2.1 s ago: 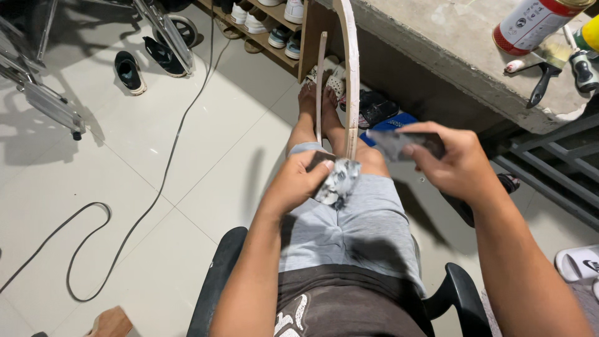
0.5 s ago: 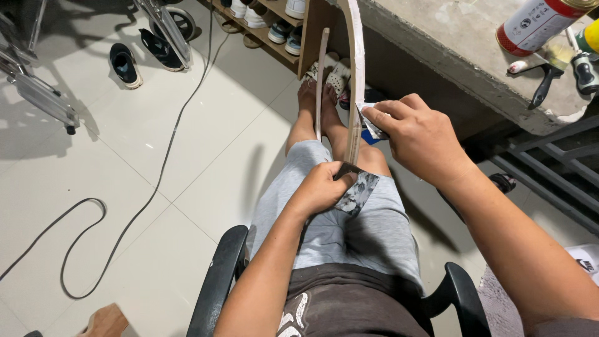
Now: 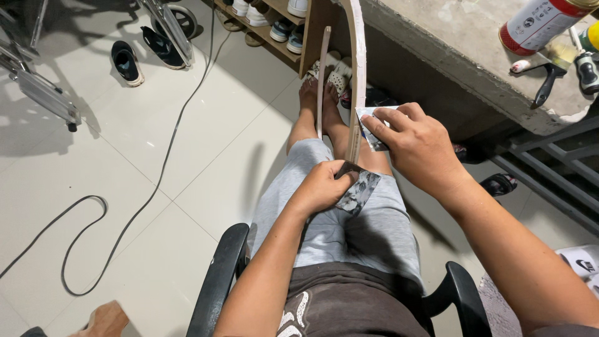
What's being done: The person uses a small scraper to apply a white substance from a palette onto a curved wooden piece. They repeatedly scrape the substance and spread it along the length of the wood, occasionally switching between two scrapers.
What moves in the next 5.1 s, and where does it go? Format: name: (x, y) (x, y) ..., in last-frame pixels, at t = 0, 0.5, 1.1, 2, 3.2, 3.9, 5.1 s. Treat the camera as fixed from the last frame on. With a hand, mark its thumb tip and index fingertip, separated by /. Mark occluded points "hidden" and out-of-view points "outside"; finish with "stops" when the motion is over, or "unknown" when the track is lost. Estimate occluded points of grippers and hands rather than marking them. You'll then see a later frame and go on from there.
metal scraper loaded with white putty: (356, 187) (356, 188) (356, 192) (336, 159) (348, 167) (358, 177) (350, 172)
thinly smeared metal scraper: (376, 128) (378, 136) (378, 144) (413, 168) (397, 169) (410, 166) (409, 169)
left hand: (358, 176)/(358, 181) (357, 176)/(353, 183) (356, 182)/(361, 180) (327, 143)/(327, 143) (338, 148)/(339, 148) (347, 160)/(349, 155) (347, 151)/(349, 152)
right hand: (387, 129)/(368, 121) (385, 137)/(364, 130) (383, 148)/(365, 140) (402, 176)/(405, 158) (393, 178)/(379, 174) (405, 165)/(406, 146) (406, 169)/(412, 155)

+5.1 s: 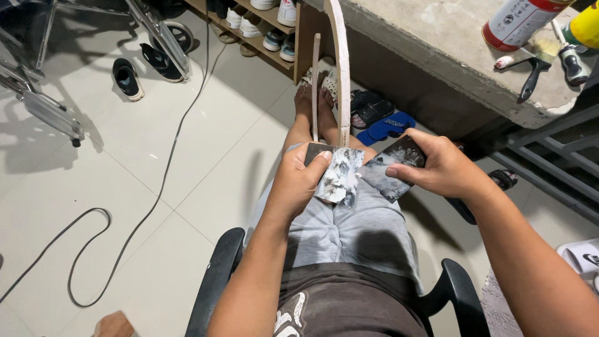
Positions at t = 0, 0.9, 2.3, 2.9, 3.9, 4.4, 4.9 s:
metal scraper loaded with white putty: (335, 173) (336, 190) (352, 168) (345, 169) (347, 151) stops
thinly smeared metal scraper: (393, 168) (380, 135) (381, 95) (375, 82) (372, 76) (369, 77) (366, 76)
left hand: (331, 153)/(333, 154) (332, 179)/(335, 171) (346, 157)/(352, 149) (339, 158)/(345, 157) (342, 140)/(348, 139) stops
right hand: (390, 168)/(395, 154) (379, 136)/(377, 124) (399, 100)/(377, 93) (396, 84)/(370, 87) (384, 80)/(363, 89) (382, 82)/(360, 91) (378, 83)/(357, 90)

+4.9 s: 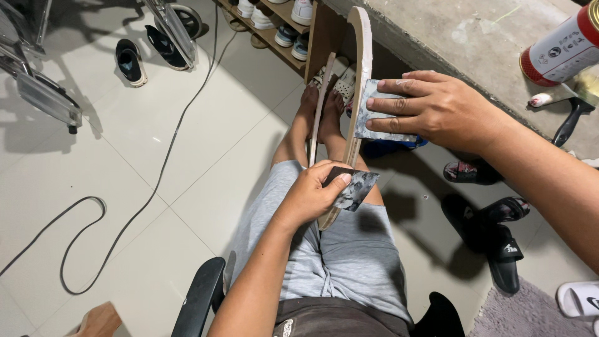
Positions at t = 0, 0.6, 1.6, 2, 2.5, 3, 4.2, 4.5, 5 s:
metal scraper loaded with white putty: (353, 188) (353, 188) (353, 188) (353, 188) (355, 189) (352, 188) (336, 195) (320, 180) (332, 184)
thinly smeared metal scraper: (384, 110) (384, 110) (382, 116) (384, 117) (395, 119) (423, 146) (374, 190) (421, 180) (400, 180)
curved wooden piece: (358, 110) (359, 110) (360, 110) (361, 111) (365, 111) (358, 112) (363, 124) stops
left hand: (348, 176)/(354, 173) (348, 176)/(354, 172) (348, 175)/(354, 174) (348, 176)/(353, 172) (349, 176)/(355, 173) (347, 175)/(354, 168) (317, 162)/(318, 165) (306, 161)/(311, 156) (321, 164)/(328, 162)
right hand: (396, 120)/(371, 125) (393, 123)/(373, 126) (394, 127)/(371, 129) (398, 129)/(374, 130) (410, 133)/(383, 131) (421, 155)/(429, 142) (383, 202)/(359, 192) (422, 183)/(421, 172) (404, 175)/(395, 169)

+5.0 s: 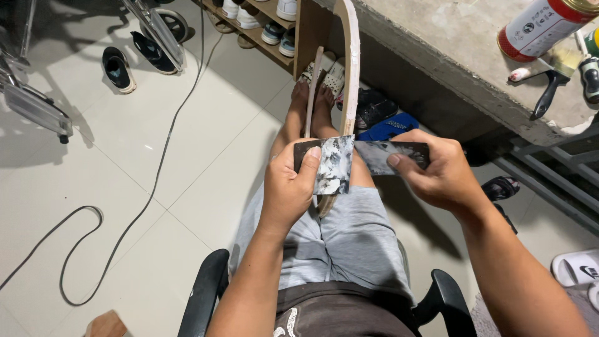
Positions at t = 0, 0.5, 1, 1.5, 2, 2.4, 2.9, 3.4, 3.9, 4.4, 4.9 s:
metal scraper loaded with white putty: (327, 165) (323, 164) (341, 188) (345, 193) (345, 194) (344, 196) (342, 196) (343, 198) (345, 192) stops
thinly smeared metal scraper: (391, 157) (368, 204) (398, 139) (388, 125) (370, 139) (367, 146) (369, 165) (398, 155) (379, 135) (374, 145) (388, 126)
curved wooden piece: (351, 101) (351, 101) (361, 106) (360, 108) stops
left hand: (314, 146)/(321, 144) (312, 148)/(318, 143) (338, 174)/(344, 168) (342, 182)/(346, 172) (341, 182)/(346, 174) (341, 185)/(346, 175) (342, 186)/(346, 176) (342, 186)/(347, 178) (343, 179)/(348, 170) stops
right hand: (394, 153)/(385, 147) (374, 206)/(360, 200) (408, 145)/(396, 132) (397, 129)/(388, 117) (380, 146)/(367, 129) (373, 154)/(360, 137) (368, 173)/(355, 156) (396, 155)/(390, 134) (396, 144)/(371, 122) (370, 156)/(359, 138) (411, 143)/(383, 117)

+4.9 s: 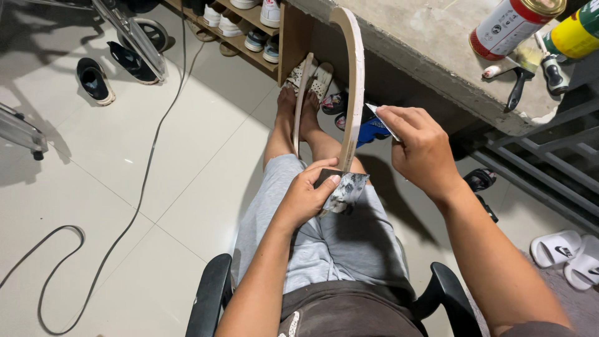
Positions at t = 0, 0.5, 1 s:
metal scraper loaded with white putty: (343, 190) (338, 192) (334, 206)
thinly smeared metal scraper: (382, 122) (363, 141) (372, 158)
left hand: (339, 178)/(343, 169) (334, 181)/(341, 173) (334, 198)/(341, 189)
right hand: (404, 136)/(377, 113) (376, 149)/(354, 133) (381, 170)/(359, 158)

